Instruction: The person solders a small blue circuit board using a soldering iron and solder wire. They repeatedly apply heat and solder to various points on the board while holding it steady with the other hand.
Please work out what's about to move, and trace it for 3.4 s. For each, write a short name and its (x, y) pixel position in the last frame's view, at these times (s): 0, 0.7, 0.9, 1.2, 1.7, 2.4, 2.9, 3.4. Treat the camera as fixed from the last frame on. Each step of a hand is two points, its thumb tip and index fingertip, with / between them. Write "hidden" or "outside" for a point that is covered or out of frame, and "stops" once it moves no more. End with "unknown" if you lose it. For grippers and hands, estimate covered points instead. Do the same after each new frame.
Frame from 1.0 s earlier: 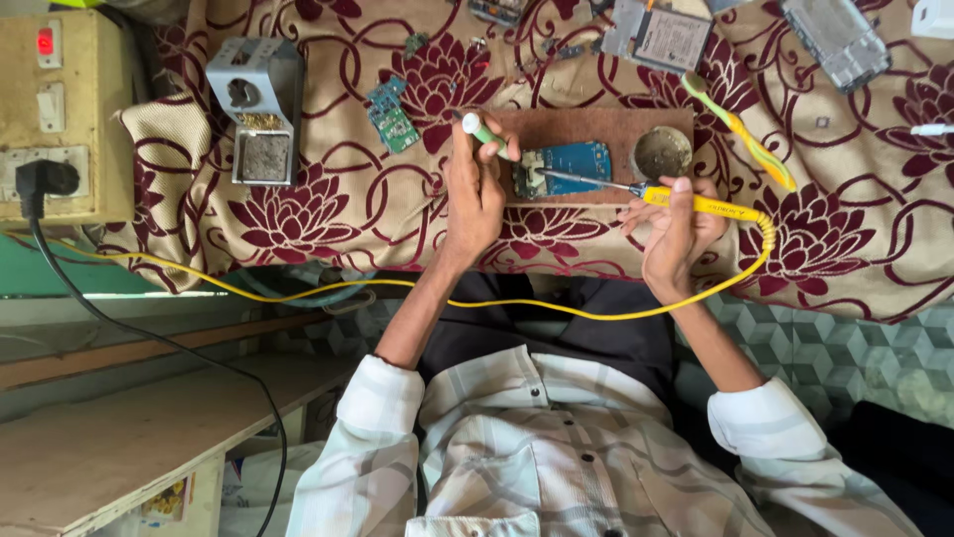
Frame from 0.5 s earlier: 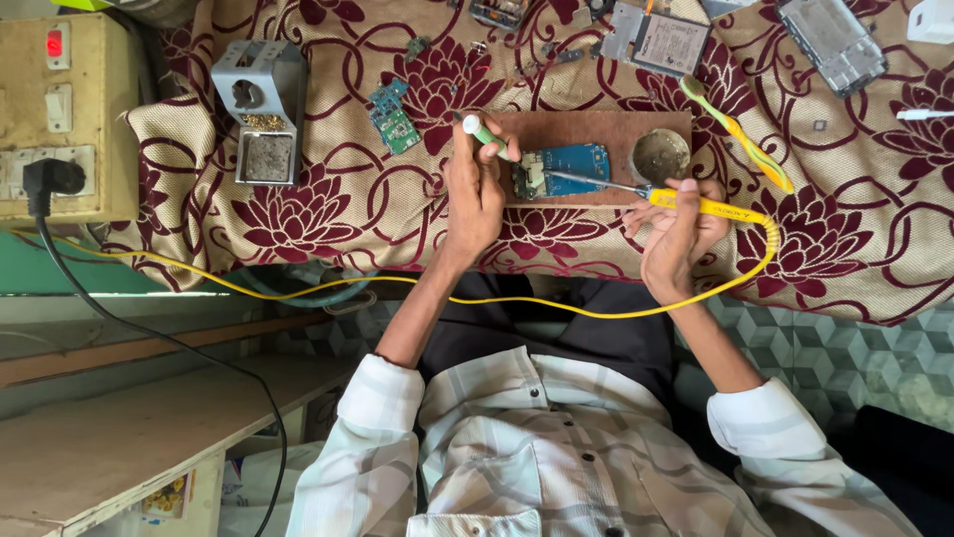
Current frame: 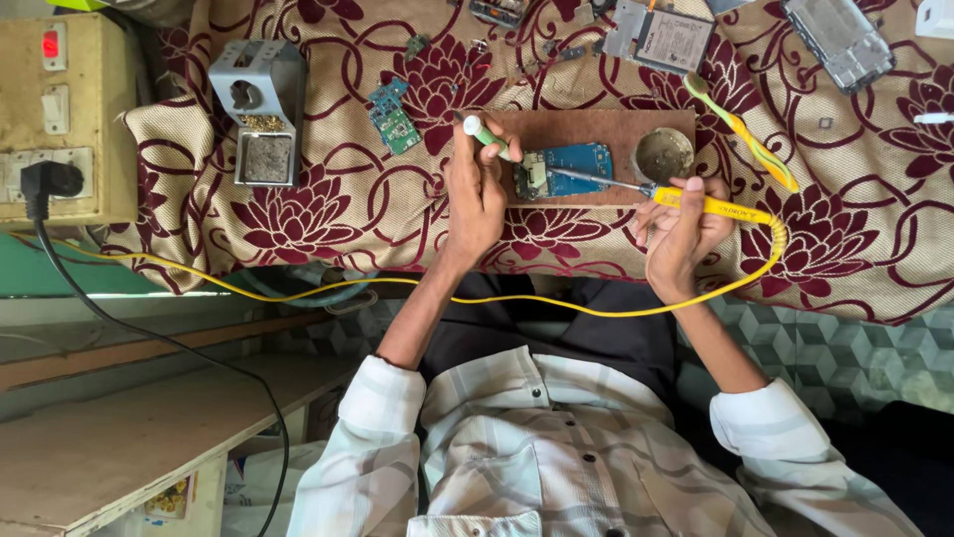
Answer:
right hand: (695, 183)/(679, 189) (686, 193)/(675, 196) (687, 193)/(674, 196) (692, 187)/(676, 192) (698, 192)/(669, 187) (693, 183)/(666, 196) (690, 184)/(662, 212) (697, 185)/(672, 210)

